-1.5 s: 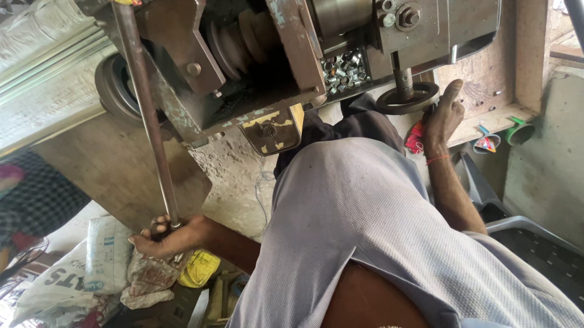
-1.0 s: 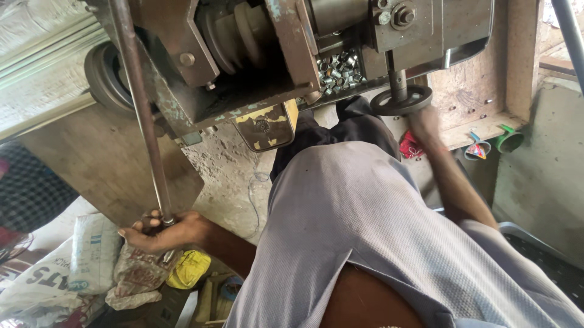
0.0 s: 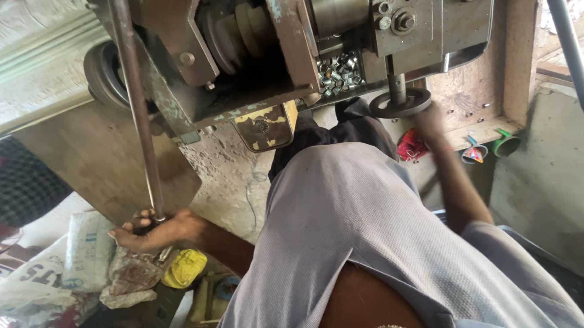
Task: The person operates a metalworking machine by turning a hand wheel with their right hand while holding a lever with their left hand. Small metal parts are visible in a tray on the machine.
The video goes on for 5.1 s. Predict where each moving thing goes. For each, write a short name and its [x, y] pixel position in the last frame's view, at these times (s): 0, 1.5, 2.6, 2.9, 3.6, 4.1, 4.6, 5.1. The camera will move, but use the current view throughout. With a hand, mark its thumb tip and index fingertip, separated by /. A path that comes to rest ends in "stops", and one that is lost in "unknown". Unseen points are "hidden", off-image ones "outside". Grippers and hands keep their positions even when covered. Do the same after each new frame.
left hand: [112, 234]/[130, 227] [120, 234]/[129, 223] [114, 234]/[131, 228] [110, 235]/[127, 228] [114, 236]/[131, 229] [113, 231]/[129, 227] [124, 235]/[138, 227] [111, 235]/[129, 228]
right hand: [406, 110]/[401, 97] [383, 115]/[383, 131] [413, 109]/[408, 101] [389, 116]/[386, 129] [453, 95]/[429, 124] [409, 107]/[404, 107] [391, 107]/[390, 101] [386, 112]/[387, 114]

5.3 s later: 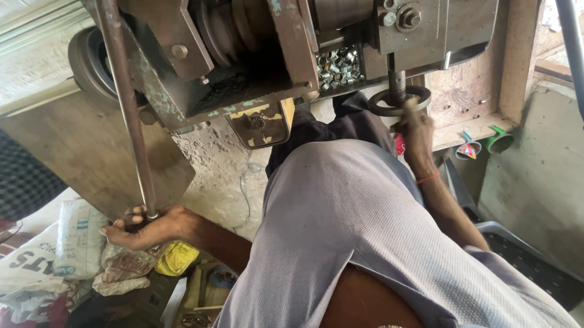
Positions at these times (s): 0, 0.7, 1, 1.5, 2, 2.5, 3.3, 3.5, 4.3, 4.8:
left hand: [102, 234]/[121, 226] [106, 232]/[123, 225] [103, 232]/[121, 224] [116, 232]/[131, 224] [102, 233]/[121, 226] stops
right hand: [405, 103]/[393, 114] [435, 96]/[412, 120] [384, 101]/[384, 106] [387, 103]/[387, 101] [403, 104]/[399, 95] [446, 94]/[414, 97] [416, 103]/[410, 98] [383, 126]/[378, 125] [382, 114]/[380, 109] [444, 93]/[412, 99]

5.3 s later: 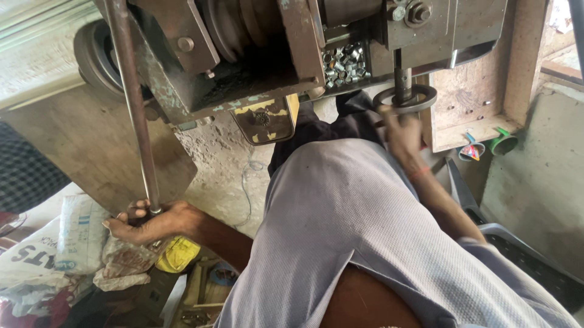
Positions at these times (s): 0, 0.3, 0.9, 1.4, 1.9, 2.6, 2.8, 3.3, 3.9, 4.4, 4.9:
right hand: [388, 108]/[385, 121] [414, 104]/[407, 100] [385, 116]/[378, 109] [406, 101]/[394, 117] [455, 83]/[422, 102] [411, 111]/[402, 114] [386, 108]/[385, 105] [409, 103]/[406, 93] [456, 88]/[417, 98] [396, 106]/[394, 116] [384, 119]/[383, 125]

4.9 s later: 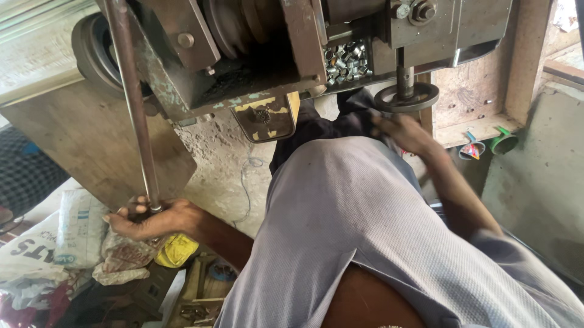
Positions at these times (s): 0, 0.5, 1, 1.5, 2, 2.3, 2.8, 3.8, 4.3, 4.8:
right hand: [385, 119]/[385, 125] [395, 114]/[392, 116] [431, 94]/[409, 100] [463, 84]/[430, 109] [423, 96]/[416, 89] [392, 103]/[393, 99] [412, 102]/[405, 93] [460, 86]/[433, 115] [422, 102]/[414, 103] [392, 109]/[393, 106]

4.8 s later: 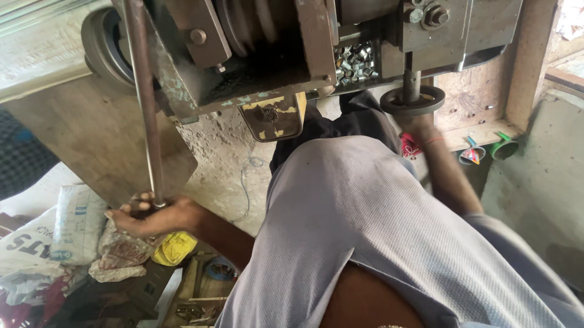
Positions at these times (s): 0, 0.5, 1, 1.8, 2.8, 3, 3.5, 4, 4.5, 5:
right hand: [394, 111]/[395, 108] [386, 114]/[382, 118] [461, 89]/[425, 106] [403, 116]/[397, 120] [417, 99]/[400, 116] [462, 94]/[425, 99] [409, 103]/[402, 114] [395, 126]/[391, 126] [391, 119]/[389, 111] [430, 96]/[408, 110]

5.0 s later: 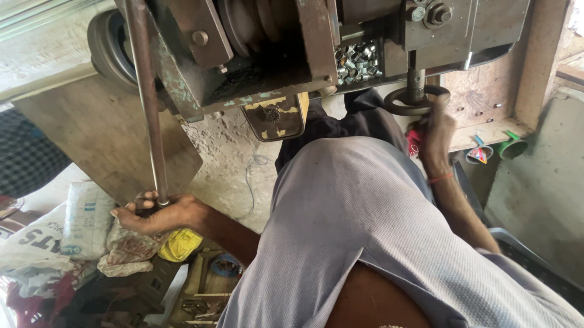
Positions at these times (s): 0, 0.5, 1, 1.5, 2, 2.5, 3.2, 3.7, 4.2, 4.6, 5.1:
left hand: [114, 214]/[131, 211] [115, 213]/[130, 209] [116, 211]/[132, 208] [123, 214]/[138, 209] [110, 212]/[129, 209] [115, 213]/[134, 210] [118, 213]/[133, 209] [112, 213]/[131, 210] [129, 214]/[145, 209] [115, 215]/[126, 208] [114, 214]/[131, 211]
right hand: [437, 97]/[414, 111] [475, 90]/[437, 112] [426, 101]/[421, 101] [408, 108]/[406, 100] [401, 111]/[396, 106] [472, 89]/[431, 94] [410, 104]/[401, 120] [396, 120]/[395, 122] [393, 107]/[393, 102] [431, 106]/[424, 101] [459, 96]/[428, 94]

